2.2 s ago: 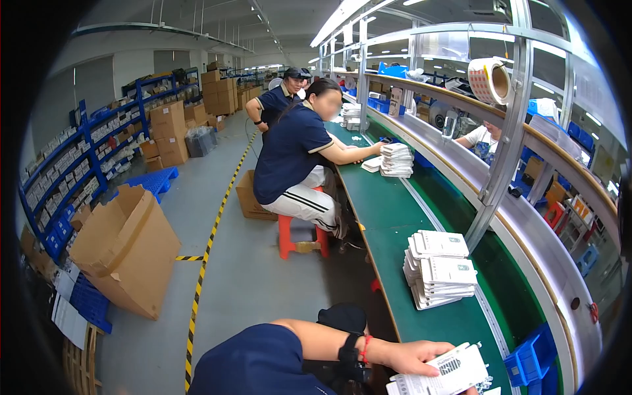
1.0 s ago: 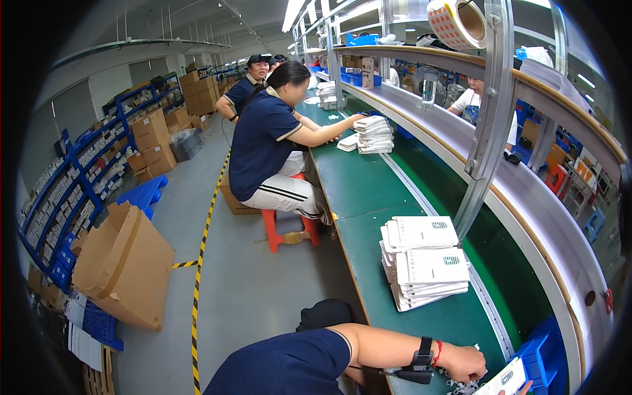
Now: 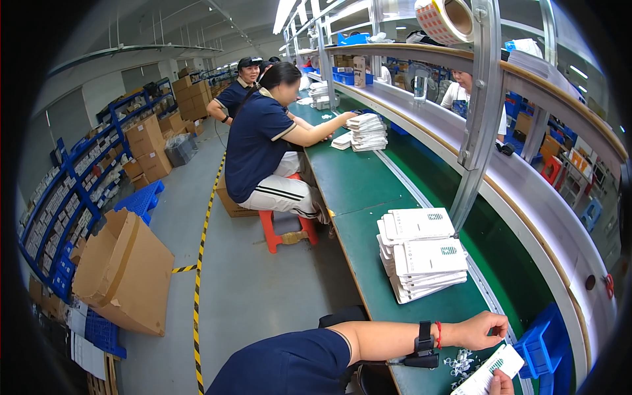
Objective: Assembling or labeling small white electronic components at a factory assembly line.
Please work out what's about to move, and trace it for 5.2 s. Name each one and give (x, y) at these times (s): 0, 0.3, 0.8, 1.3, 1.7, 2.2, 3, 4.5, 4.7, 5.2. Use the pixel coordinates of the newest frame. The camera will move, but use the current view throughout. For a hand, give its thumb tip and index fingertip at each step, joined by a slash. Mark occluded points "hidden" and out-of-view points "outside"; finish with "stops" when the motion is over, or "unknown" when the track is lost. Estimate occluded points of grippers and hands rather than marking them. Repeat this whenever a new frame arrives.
bunch of flat white printed packaging cards: (489, 373) (474, 375) (502, 351) (505, 350) (491, 351) (481, 358) (475, 363) (489, 378) stops
left hand: (498, 341)/(498, 338) (487, 367)/(494, 360) (482, 386)/(493, 373) (486, 383)/(491, 373) (449, 360)/(449, 352) (437, 365)/(444, 342) (437, 362)/(443, 343) (493, 374)/(494, 370) stops
right hand: (494, 380)/(495, 372) (481, 377)/(485, 368) (479, 378)/(482, 375) (487, 375)/(487, 371) (487, 365)/(489, 363) (487, 361)/(489, 357) (480, 358)/(480, 358) (496, 375)/(495, 373) stops

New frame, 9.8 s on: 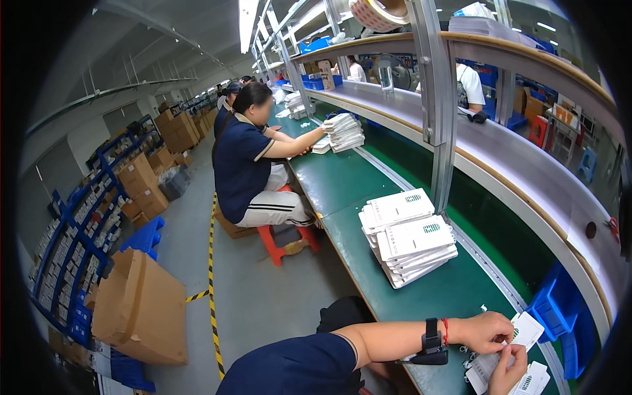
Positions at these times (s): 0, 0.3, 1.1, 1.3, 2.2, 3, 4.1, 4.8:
bunch of flat white printed packaging cards: (503, 353) (501, 354) (496, 350) (491, 352) (479, 358) (481, 362) (500, 359) (500, 342)
left hand: (500, 349)/(500, 344) (501, 352)/(499, 344) (499, 343)/(498, 339) (500, 330)/(498, 329) (499, 326)/(496, 324) (506, 331)/(507, 331) (508, 368)/(524, 343) (513, 334)/(523, 322)
right hand: (507, 348)/(509, 349) (509, 346)/(506, 348) (504, 345)/(503, 344) (499, 348)/(531, 326) (481, 357)/(505, 328) (483, 356)/(499, 336) (528, 359)/(531, 357) (522, 355)/(522, 351)

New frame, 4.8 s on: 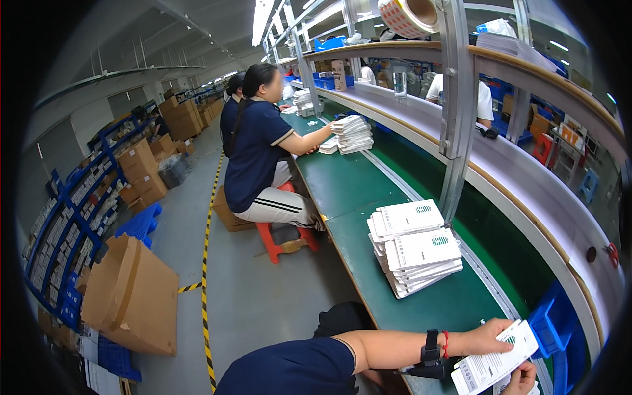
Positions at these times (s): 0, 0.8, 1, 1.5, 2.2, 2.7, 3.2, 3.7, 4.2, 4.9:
bunch of flat white printed packaging cards: (496, 358) (495, 354) (493, 355) (491, 352) (488, 372) (488, 376) (490, 356) (491, 360) (508, 356) (512, 369)
left hand: (510, 351)/(520, 340) (504, 318)/(528, 335) (496, 323)/(526, 346) (499, 339)/(522, 344) (506, 361)/(509, 369) (505, 368)/(505, 379) (503, 338)/(520, 346) (502, 343)/(514, 348) (505, 361)/(506, 368) (489, 386)/(477, 383)
right hand: (516, 371)/(516, 367) (496, 369)/(490, 358) (493, 370)/(487, 361) (488, 368)/(484, 361) (509, 367)/(528, 354) (509, 372)/(522, 363) (491, 371)/(480, 377) (491, 373)/(481, 369) (506, 375)/(500, 372) (511, 380)/(512, 372)

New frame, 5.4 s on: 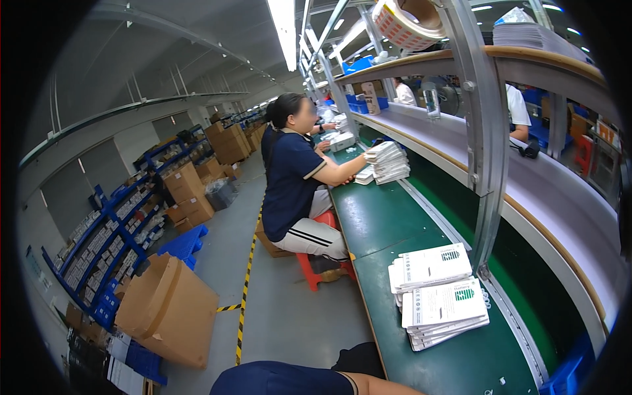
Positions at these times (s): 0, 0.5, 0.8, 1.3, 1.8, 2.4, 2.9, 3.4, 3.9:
left hand: outside outside outside outside outside outside outside outside outside/(535, 392)

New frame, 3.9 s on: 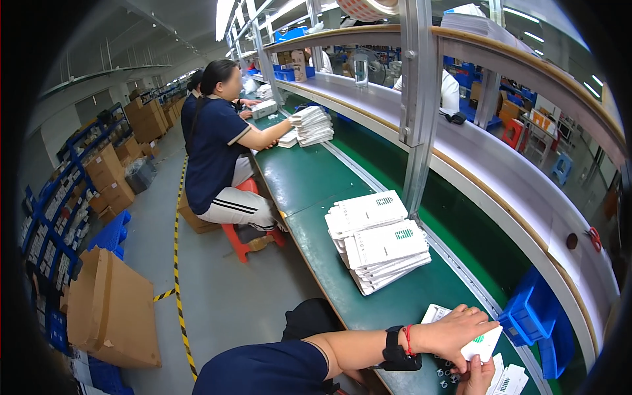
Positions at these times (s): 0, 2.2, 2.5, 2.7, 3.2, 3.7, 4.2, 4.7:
bunch of flat white printed packaging cards: (464, 334) (469, 335) (470, 334) (473, 329) (381, 351) (347, 358) hidden hidden
left hand: (462, 364)/(495, 322) (470, 367)/(501, 333) (471, 367)/(503, 331) (475, 365)/(510, 329) (423, 394)/(449, 378) outside/(414, 384) (397, 391)/(424, 373) outside/(422, 380)

